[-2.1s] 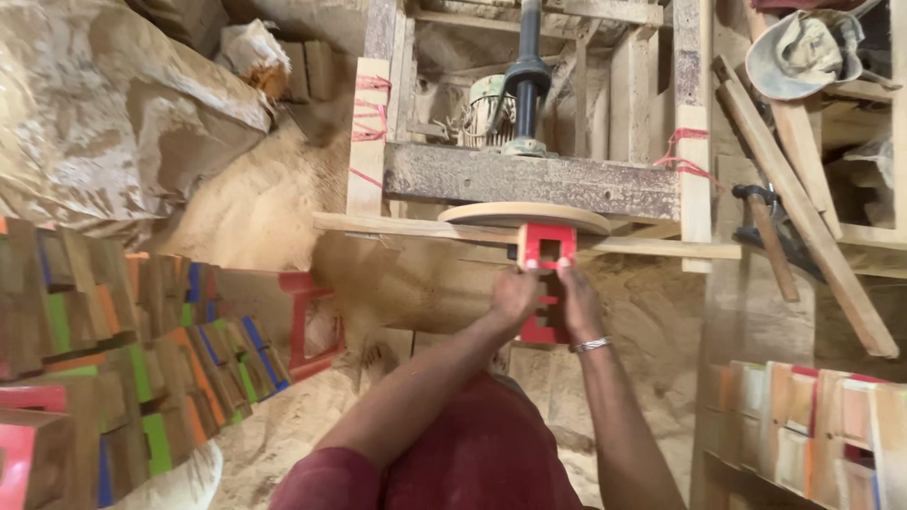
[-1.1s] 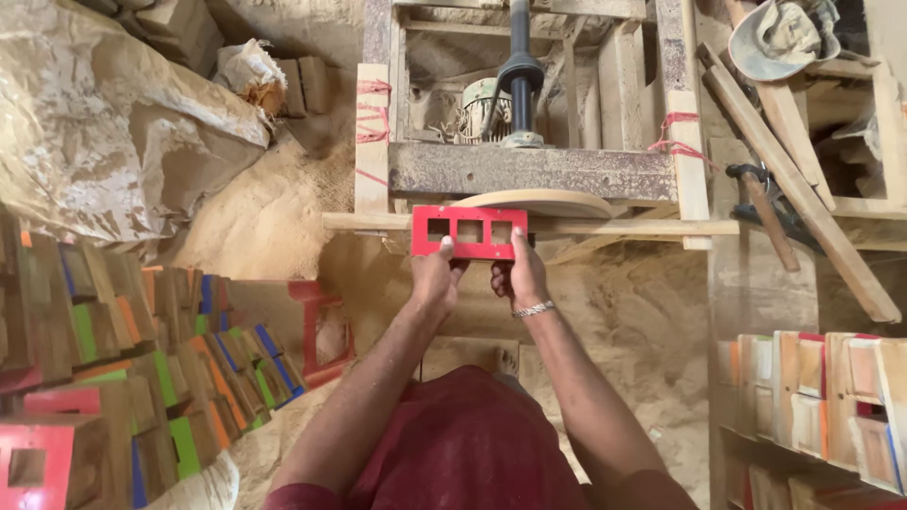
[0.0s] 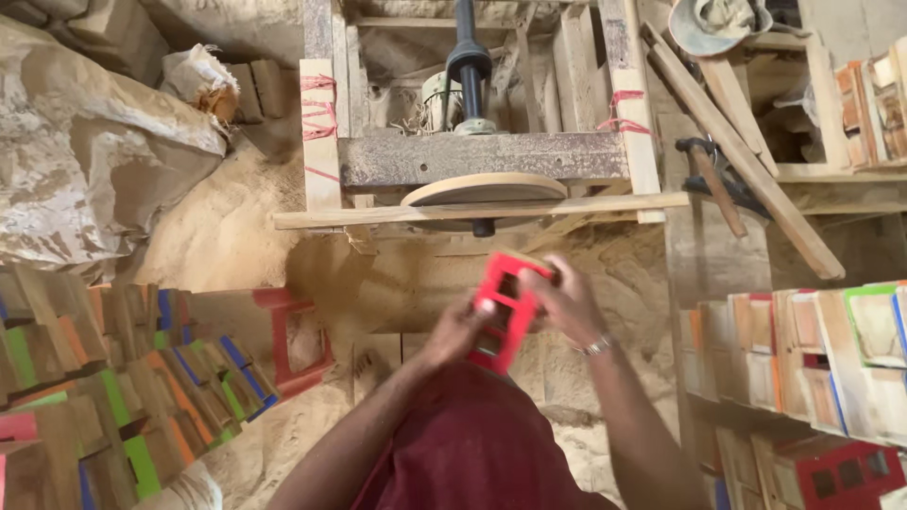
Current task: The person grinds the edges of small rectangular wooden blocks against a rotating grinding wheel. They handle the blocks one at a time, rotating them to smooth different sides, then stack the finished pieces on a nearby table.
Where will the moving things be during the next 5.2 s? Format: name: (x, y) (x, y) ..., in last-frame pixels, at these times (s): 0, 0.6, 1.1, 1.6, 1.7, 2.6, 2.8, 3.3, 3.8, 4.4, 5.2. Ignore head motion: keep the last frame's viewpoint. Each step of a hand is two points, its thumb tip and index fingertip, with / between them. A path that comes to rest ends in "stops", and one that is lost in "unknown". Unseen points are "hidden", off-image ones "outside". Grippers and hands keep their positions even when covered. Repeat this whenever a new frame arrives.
red-faced wooden block with three square holes: (506, 310) (487, 248) (552, 268) (499, 245) (499, 241) (466, 269) (464, 256) (441, 249) (503, 249) (480, 268) (467, 265)
left hand: (490, 303)/(495, 294) (471, 240)/(476, 256) (543, 255)/(541, 255) (467, 234)/(486, 233) (465, 232)/(486, 233) (455, 281)/(466, 296) (433, 278)/(454, 282) (408, 245)/(414, 248) (468, 242)/(481, 241) (460, 238)/(471, 243) (438, 277)/(461, 282)
right hand: (533, 275)/(532, 274) (501, 229)/(485, 246) (563, 247)/(542, 257) (551, 238)/(530, 245) (548, 229)/(528, 236) (504, 227)/(487, 232) (491, 212)/(486, 238) (494, 243)/(481, 248) (540, 238)/(532, 241) (519, 290)/(494, 299) (496, 216)/(504, 235)

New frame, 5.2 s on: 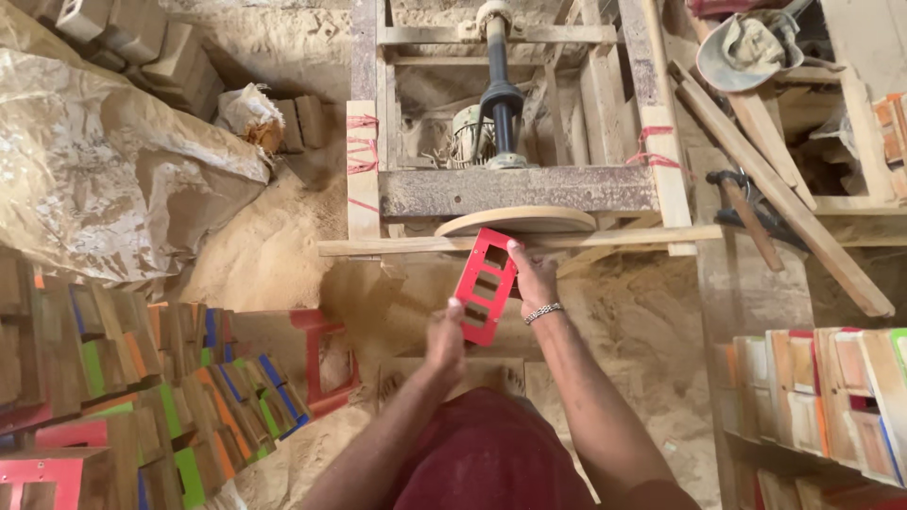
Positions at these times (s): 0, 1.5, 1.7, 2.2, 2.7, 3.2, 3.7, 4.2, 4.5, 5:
red-faced wooden block with three square holes: (485, 286) outside outside hidden hidden hidden hidden hidden hidden hidden
red-faced wooden block with three square holes: (34, 487) (34, 487) (34, 487) (34, 487) (103, 495) (353, 447) (506, 379) (475, 292) (520, 300) (636, 308)
left hand: (456, 297)/(478, 302) (594, 406)/(613, 382) (556, 407)/(559, 380) (478, 430)/(495, 406) outside outside (489, 409)/(490, 405) (469, 312)/(473, 313) (516, 317)/(506, 317) (613, 341)/(599, 344)
right hand: (514, 239)/(521, 257) outside outside (579, 445)/(570, 402) (516, 423)/(504, 383) (495, 495)/(470, 478) (579, 418)/(563, 407) (557, 298)/(530, 323) (596, 300)/(571, 331) (706, 318)/(691, 316)

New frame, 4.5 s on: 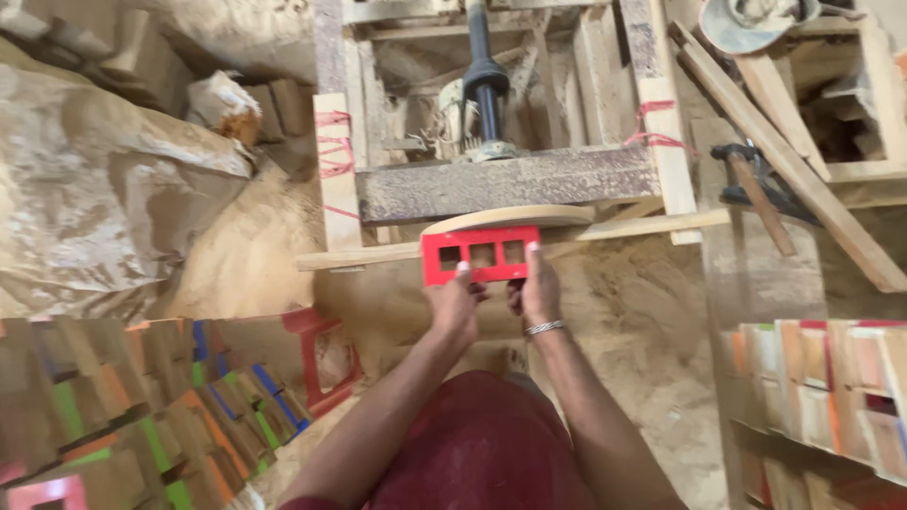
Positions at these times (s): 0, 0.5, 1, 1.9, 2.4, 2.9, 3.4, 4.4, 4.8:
red-faced wooden block with three square holes: (482, 255) (581, 258) (473, 287) (548, 290) (449, 258) (511, 240) (588, 287) (561, 274) (570, 321)
left hand: (465, 266)/(457, 268) (557, 285)/(548, 290) (457, 277)/(468, 279) (539, 266)/(540, 259) (430, 268)/(425, 257) (493, 248)/(480, 240) (552, 302)/(542, 299) (548, 258)/(551, 270) (551, 305)/(551, 292)
right hand: (538, 244)/(516, 277) (636, 253)/(625, 254) (491, 271)/(480, 276) (558, 265)/(547, 274) (506, 247)/(492, 275) (568, 231)/(549, 257) (637, 271)/(634, 274) (580, 247)/(564, 257) (585, 292)/(580, 293)

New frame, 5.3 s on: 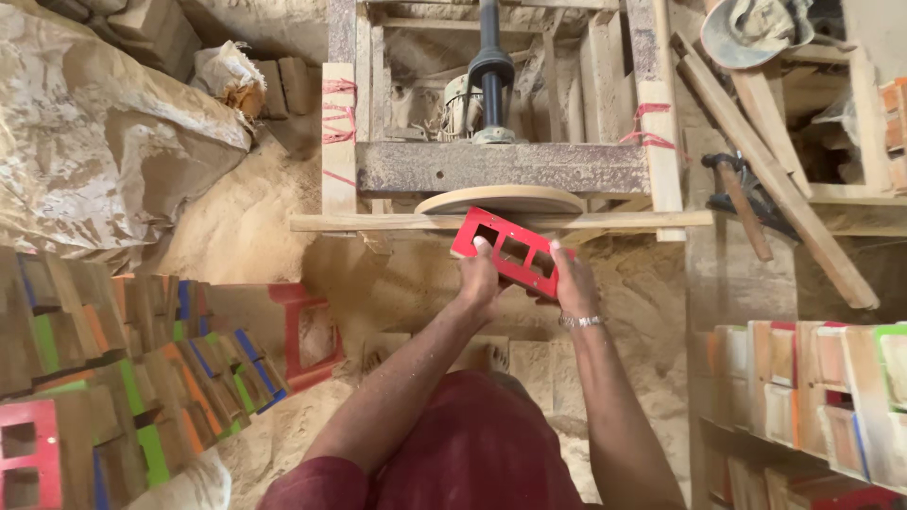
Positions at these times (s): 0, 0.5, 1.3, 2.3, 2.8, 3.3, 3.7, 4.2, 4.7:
red-faced wooden block with three square holes: (510, 252) (481, 311) (451, 258) (495, 262) (483, 295) (473, 275) (467, 276) (511, 303) (483, 218)
left hand: (480, 241)/(493, 241) (482, 272)/(483, 255) (413, 257)/(427, 258) (470, 238)/(485, 238) (472, 280)/(468, 274) (436, 289)/(459, 292) (440, 287)/(429, 282) (479, 340)/(446, 299) (464, 221)/(470, 221)
right hand: (554, 246)/(535, 254) (513, 293)/(498, 297) (491, 230)/(490, 232) (532, 263)/(517, 265) (514, 255)/(499, 258) (505, 239)/(495, 253) (516, 262)/(496, 264) (573, 311)/(542, 290) (531, 218)/(514, 219)

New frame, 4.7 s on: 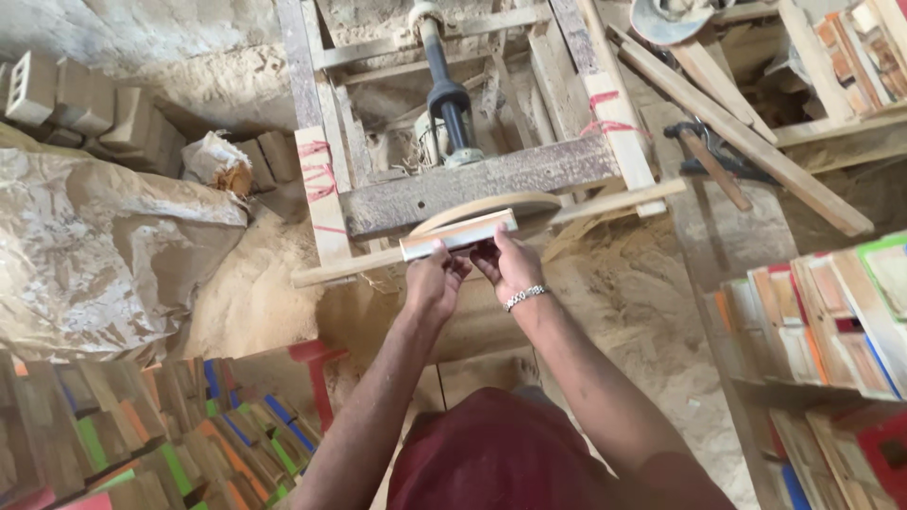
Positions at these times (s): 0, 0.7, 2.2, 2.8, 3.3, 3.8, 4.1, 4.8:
red-faced wooden block with three square holes: (458, 235) (509, 205) outside hidden hidden hidden hidden hidden
red-faced wooden block with three square holes: hidden hidden hidden outside outside (414, 500) (485, 386) (455, 329)
left hand: (441, 242)/(447, 240) (498, 203)/(503, 203) (545, 383)/(536, 383) outside outside outside (460, 402)/(449, 387) (439, 336)/(449, 334)
right hand: (501, 224)/(487, 228) (551, 190)/(536, 196) outside (561, 402)/(559, 372) (516, 451)/(507, 417) (475, 481)/(460, 461) (537, 391)/(528, 383) (507, 305)/(500, 334)

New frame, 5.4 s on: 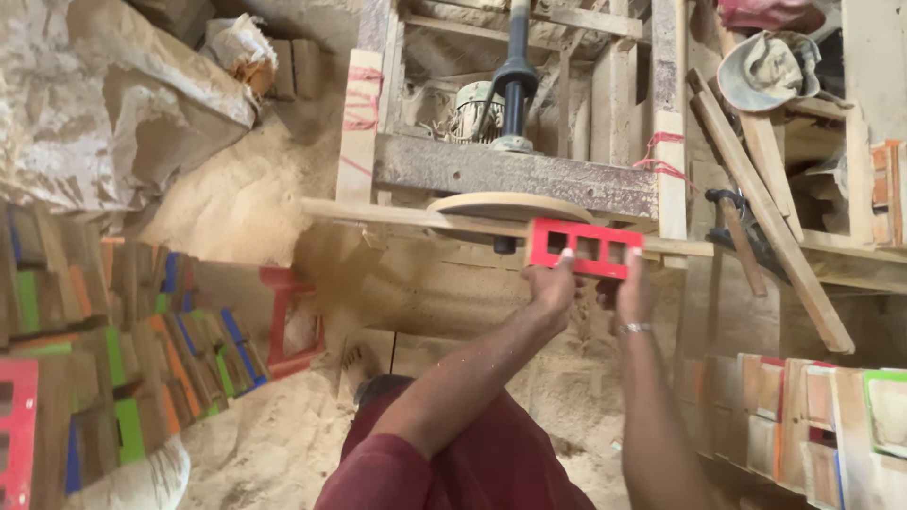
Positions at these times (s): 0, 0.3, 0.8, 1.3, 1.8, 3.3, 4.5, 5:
red-faced wooden block with three square holes: (585, 249) (566, 325) (487, 260) (560, 273) (516, 300) (507, 283) (534, 297) (527, 264)
left hand: (566, 255)/(554, 265) (528, 329)/(522, 325) (469, 244)/(475, 261) (552, 255)/(550, 264) (483, 289)/(479, 267) (490, 271)/(490, 267) (503, 276)/(511, 268) (491, 235)/(505, 239)
right hand: (634, 246)/(609, 268) (599, 319)/(608, 316) (499, 241)/(482, 250) (579, 246)/(556, 257) (569, 292)/(566, 277) (533, 257)/(522, 276) (567, 280)/(559, 273) (572, 265)/(547, 265)

